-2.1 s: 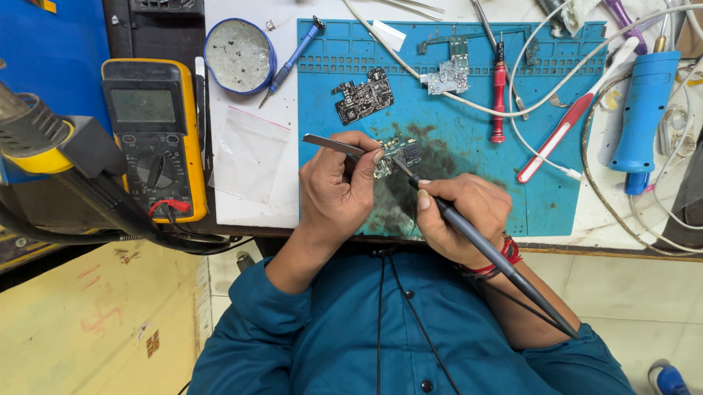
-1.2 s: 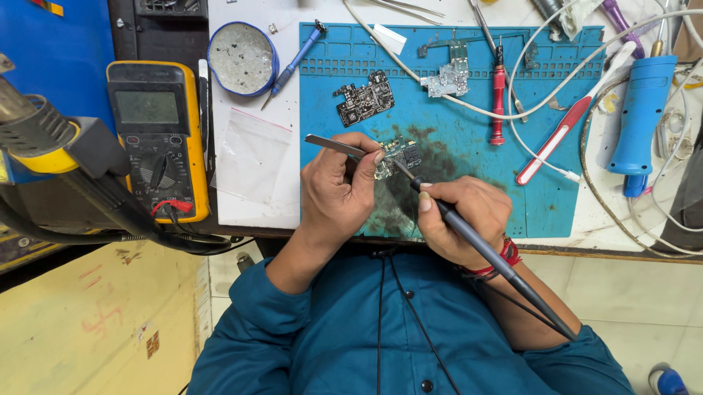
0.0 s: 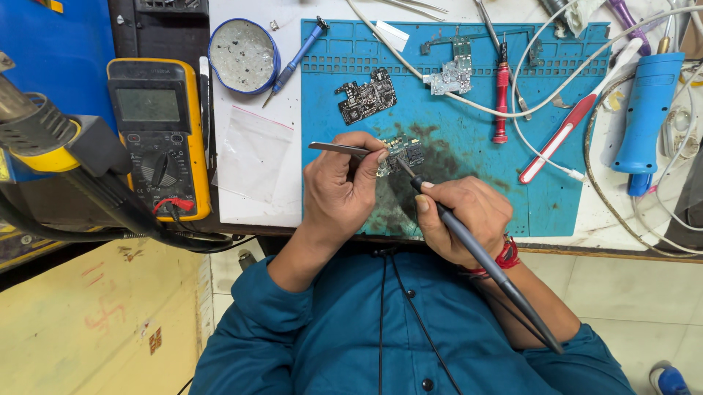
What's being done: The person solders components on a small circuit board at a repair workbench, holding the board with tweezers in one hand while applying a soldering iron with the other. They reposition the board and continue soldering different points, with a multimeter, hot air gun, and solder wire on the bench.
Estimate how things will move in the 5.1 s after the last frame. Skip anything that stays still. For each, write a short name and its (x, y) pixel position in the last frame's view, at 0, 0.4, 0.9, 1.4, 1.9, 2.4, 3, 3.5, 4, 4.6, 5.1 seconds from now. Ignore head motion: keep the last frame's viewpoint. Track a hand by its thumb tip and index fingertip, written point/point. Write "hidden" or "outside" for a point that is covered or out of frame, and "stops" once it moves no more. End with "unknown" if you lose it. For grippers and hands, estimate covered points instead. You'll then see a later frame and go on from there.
grey soldering iron: (467, 237) (476, 221) (481, 228) (465, 256) (467, 252) (473, 232) (478, 227) (456, 189) (425, 160) (497, 166) (488, 173)
metal tweezers: (346, 149) (355, 135) (361, 141) (349, 170) (351, 165) (352, 145) (356, 137) (336, 136) (311, 162) (345, 102) (355, 102)
small green circuit board: (400, 156) (409, 141) (413, 149) (400, 178) (403, 173) (406, 153) (410, 145) (408, 141) (392, 128) (402, 119) (404, 116)
left hand: (381, 155)/(378, 152) (396, 134)/(391, 130) (397, 142)/(391, 138) (385, 171)/(379, 168) (388, 162)/(382, 158) (388, 145)/(383, 141) (393, 137)/(387, 133) (380, 133)/(375, 125) (346, 153)/(339, 140) (385, 106)/(379, 102) (391, 105)/(384, 101)
right hand: (419, 200)/(431, 195) (434, 178)/(444, 173) (433, 185)/(443, 181) (420, 212)/(430, 209) (426, 203)/(434, 202) (427, 189)/(438, 187) (432, 182)/(443, 182) (426, 160)/(440, 139) (393, 157)/(410, 102) (452, 139)/(461, 123) (442, 139)/(451, 139)

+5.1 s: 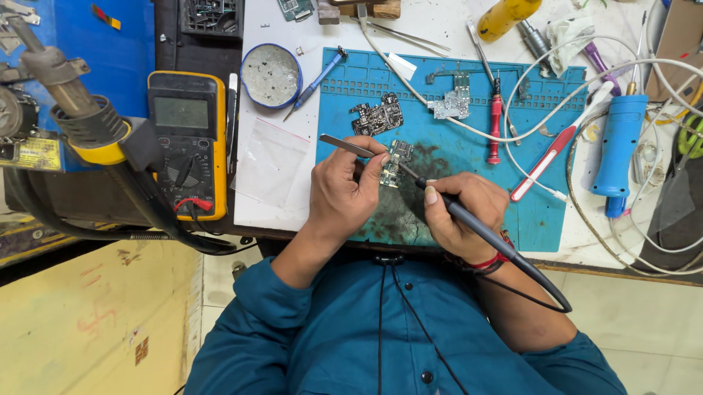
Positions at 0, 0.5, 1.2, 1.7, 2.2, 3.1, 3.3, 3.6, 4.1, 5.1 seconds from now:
grey soldering iron: (468, 218) (467, 221) (464, 219) (464, 217) (462, 216) (462, 227) (462, 230) (462, 232) (463, 235) (422, 220)
metal tweezers: (353, 148) (350, 149) (346, 146) (346, 143) (344, 143) (347, 155) (347, 158) (347, 159) (348, 164) (341, 169)
small green circuit board: (395, 163) (395, 163) (392, 161) (393, 158) (391, 157) (392, 169) (392, 172) (392, 173) (393, 178) (395, 185)
left hand: (385, 153)/(378, 149) (385, 154)/(378, 150) (382, 151)/(375, 147) (382, 148)/(375, 144) (382, 148)/(375, 144) (383, 160)/(376, 156) (383, 163)/(376, 159) (383, 164)/(376, 160) (383, 169)/(376, 165) (379, 175)/(373, 173)
right hand: (429, 186)/(436, 186) (428, 186)/(436, 187) (426, 185)/(433, 187) (426, 182)/(433, 185) (425, 183)/(433, 184) (424, 194)/(430, 194) (424, 195)/(430, 196) (425, 198)/(431, 197) (428, 201)/(433, 200) (397, 210)/(410, 175)

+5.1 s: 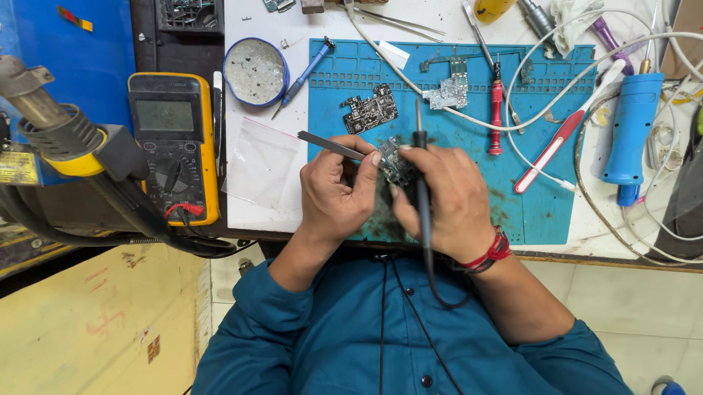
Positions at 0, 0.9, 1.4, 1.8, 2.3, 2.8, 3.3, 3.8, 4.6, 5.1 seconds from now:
grey soldering iron: (424, 197) (473, 216) (472, 215) (471, 217) (472, 216) (479, 204) (479, 212) stops
right hand: (398, 189)/(409, 149) (432, 180)/(438, 182) (431, 181)/(438, 181) (432, 182)/(437, 182) (432, 181)/(438, 183) (434, 173)/(455, 160) (434, 178)/(440, 179) (429, 174)/(436, 176) stops

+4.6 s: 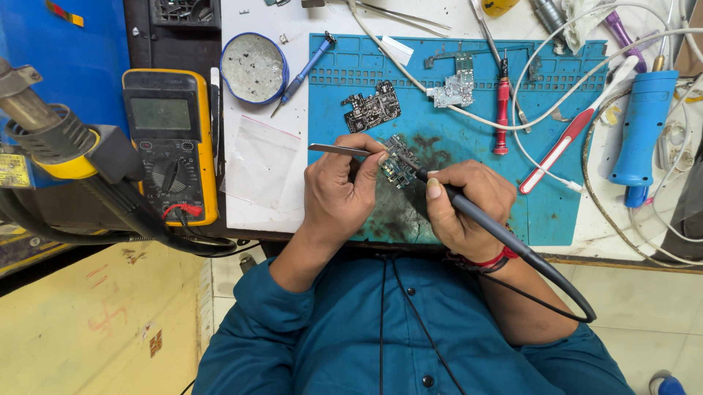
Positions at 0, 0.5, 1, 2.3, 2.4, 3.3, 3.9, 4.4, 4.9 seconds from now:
metal tweezers: (346, 150) (346, 150) hidden (369, 36) (369, 35) (362, 73) outside (360, 11) (357, 29)

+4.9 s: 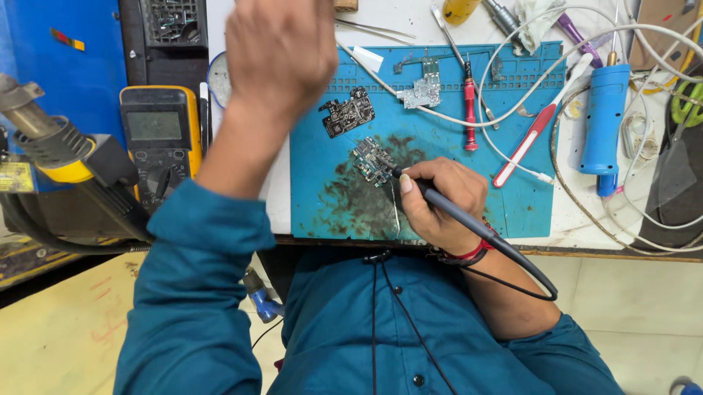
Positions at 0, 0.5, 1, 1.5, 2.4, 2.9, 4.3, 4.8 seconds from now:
metal tweezers: (328, 47) (326, 63) (332, 50) (338, 37) (358, 34) (327, 85) (323, 155) (323, 154)
left hand: outside/(313, 2) (322, 85)/(313, 76) (343, 13)/(341, 14) (340, 58)/(325, 59) (350, 52)/(334, 54) (331, 99)/(327, 89) (356, 153)/(353, 148) (357, 153)/(354, 148)

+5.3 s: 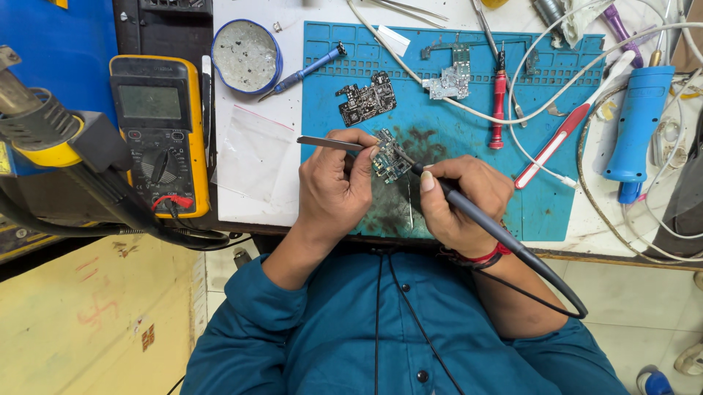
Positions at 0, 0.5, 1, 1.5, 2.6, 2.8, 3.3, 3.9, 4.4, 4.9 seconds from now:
right hand: (424, 172)/(431, 172) (422, 174)/(430, 174) (424, 173)/(430, 174) (423, 173)/(430, 173) (425, 171)/(431, 171) (426, 171)/(432, 171) (424, 172)/(430, 172) (424, 171)/(431, 174) (431, 168)/(442, 160) (425, 169)/(435, 169)

